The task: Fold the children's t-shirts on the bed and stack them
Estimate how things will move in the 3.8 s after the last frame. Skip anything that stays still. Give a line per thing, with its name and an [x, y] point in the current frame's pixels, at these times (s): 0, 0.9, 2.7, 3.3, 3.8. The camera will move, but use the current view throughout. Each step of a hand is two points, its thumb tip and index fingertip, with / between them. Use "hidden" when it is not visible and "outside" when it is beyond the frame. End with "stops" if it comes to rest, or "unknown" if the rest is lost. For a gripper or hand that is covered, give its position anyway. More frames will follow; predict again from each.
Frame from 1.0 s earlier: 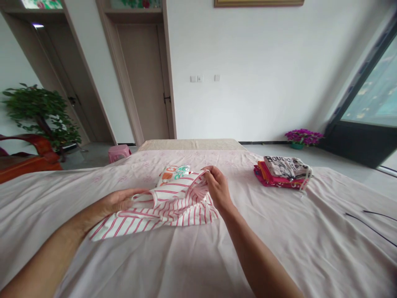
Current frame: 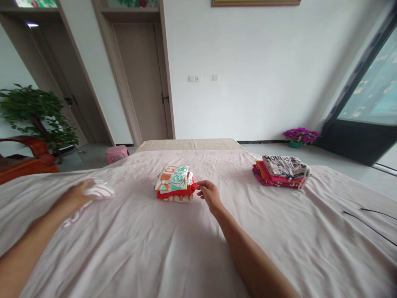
white shirt with red stripes: [93, 195] [88, 210] stops
white shirt with green and orange print: [174, 178] [155, 215] [94, 195] stops
white shirt with red Chinese characters: hidden [177, 177] [177, 177] [176, 171] [171, 208]
left hand: [98, 191]/[94, 182] [159, 167]/[158, 167] [145, 182]/[146, 173] [163, 161]/[163, 162] unknown
right hand: [200, 189]/[197, 186] [169, 211]/[169, 190] [207, 192]/[203, 187] [198, 186]/[198, 179] [193, 185]/[195, 189]

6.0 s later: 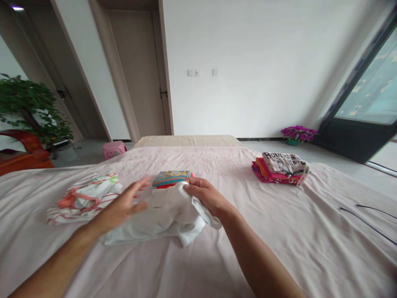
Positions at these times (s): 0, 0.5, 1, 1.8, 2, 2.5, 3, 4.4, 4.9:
white shirt with red Chinese characters: [167, 215] [118, 200] [87, 190] stops
teal and orange striped shirt: [172, 178] [172, 178] [172, 178] [175, 194] [177, 207] [171, 201] [168, 201] [160, 200] [166, 231]
right hand: [184, 188]/[183, 193] [202, 175]/[198, 173] [202, 186]/[198, 183] [188, 183]/[184, 177] [181, 189]/[181, 190] [204, 174]/[202, 170] [206, 189]/[204, 191] [194, 181]/[189, 182] [183, 188]/[178, 196]

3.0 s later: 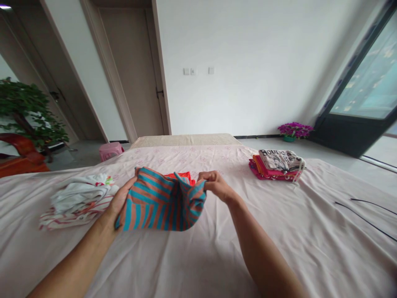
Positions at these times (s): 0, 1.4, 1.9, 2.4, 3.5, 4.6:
teal and orange striped shirt: [161, 203] [153, 201] [157, 229] [90, 191] [52, 208] [52, 208]
bright red shirt: [181, 177] [181, 177] [181, 177] [181, 177] [175, 204] [151, 225]
right hand: [201, 189]/[200, 191] [190, 181]/[185, 182] [176, 189]/[172, 197] [192, 191]/[188, 181] [187, 193]/[185, 185] [202, 174]/[202, 174]

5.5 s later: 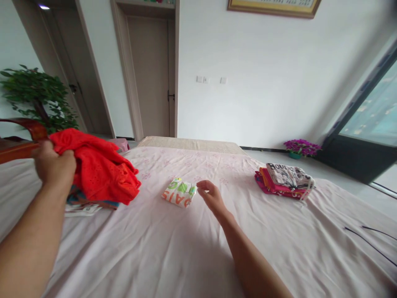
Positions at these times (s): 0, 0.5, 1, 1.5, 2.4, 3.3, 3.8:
bright red shirt: [99, 170] [108, 188] stops
white printed shirt with lime trim: [179, 192] [179, 193] [191, 202] [197, 198] [191, 194] [96, 168] [107, 172]
left hand: [82, 150]/[89, 152] [114, 180]/[112, 172] [165, 196]/[167, 193] [171, 188]/[172, 187] unknown
right hand: [199, 190]/[197, 186] [191, 191]/[187, 194] [211, 193]/[208, 183] [217, 187]/[214, 187] [221, 176]/[221, 180] [210, 190]/[210, 188] [208, 197]/[202, 194]

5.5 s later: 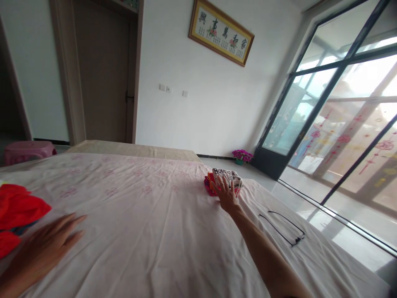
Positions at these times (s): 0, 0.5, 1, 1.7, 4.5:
pale pink shirt with black lettering: [228, 177] [228, 178] [228, 162] [162, 187] [65, 231]
stack of folded colorful shirts: [214, 186] [213, 184] [210, 169] [152, 208] [139, 216]
right hand: [223, 196]/[212, 182] [214, 186]/[207, 181] [216, 168]/[212, 165] [179, 197]/[167, 183] [157, 183]/[160, 179]

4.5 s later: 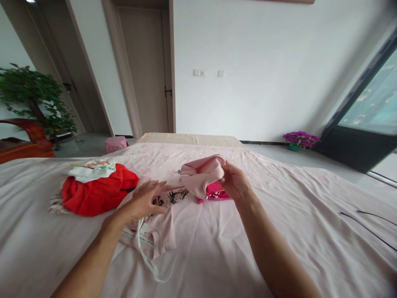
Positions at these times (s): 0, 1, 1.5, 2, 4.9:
pale pink shirt with black lettering: [174, 197] [64, 189] [75, 196] stops
deep pink shirt: [214, 187] [216, 177] [222, 176] [213, 200] [65, 180]
left hand: [165, 206]/[167, 185] [104, 185]/[94, 181] [159, 189]/[159, 180] [179, 192]/[178, 199] [110, 171]/[101, 172]
right hand: [220, 168]/[221, 164] [224, 193]/[214, 180] [227, 163]/[221, 166] [220, 164]/[214, 169] [224, 191]/[213, 177]

